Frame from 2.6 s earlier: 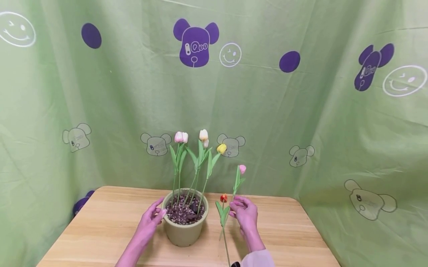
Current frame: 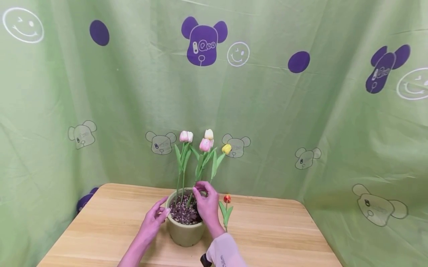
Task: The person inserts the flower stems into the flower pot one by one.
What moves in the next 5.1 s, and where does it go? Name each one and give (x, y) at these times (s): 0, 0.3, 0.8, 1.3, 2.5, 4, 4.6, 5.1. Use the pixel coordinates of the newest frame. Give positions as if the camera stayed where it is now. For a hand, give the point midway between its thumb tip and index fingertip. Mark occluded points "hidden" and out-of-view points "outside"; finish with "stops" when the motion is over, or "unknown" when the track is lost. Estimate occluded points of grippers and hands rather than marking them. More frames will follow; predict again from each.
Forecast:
pink tulip stem: (199, 172) (197, 173) (193, 176) (190, 177) stops
right hand: (205, 185) (203, 187) (200, 191) (199, 192) (201, 190) (244, 217) (238, 229) (235, 233)

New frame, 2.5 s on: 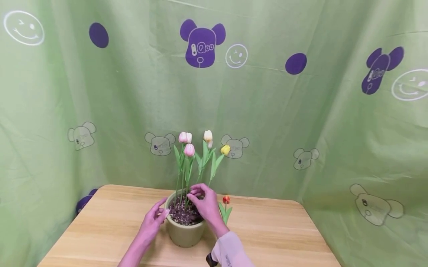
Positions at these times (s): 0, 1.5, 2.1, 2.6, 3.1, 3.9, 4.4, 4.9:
red-orange tulip stem: (226, 220) (226, 220) (226, 226) (225, 226) (228, 223) (233, 204) (239, 184) (226, 176)
right hand: (200, 191) (243, 218) (237, 230) (234, 234) (235, 231) (241, 211) (242, 193) (228, 186)

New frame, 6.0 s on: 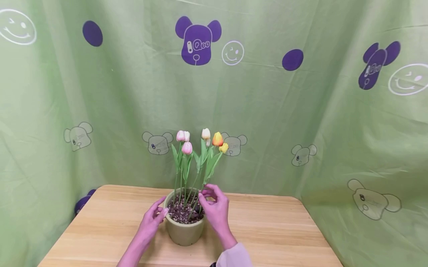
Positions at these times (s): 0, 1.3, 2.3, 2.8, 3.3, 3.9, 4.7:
red-orange tulip stem: (206, 177) (199, 183) (196, 184) stops
right hand: (211, 190) (202, 202) (200, 203) (204, 201) (211, 199) (223, 201) (220, 206)

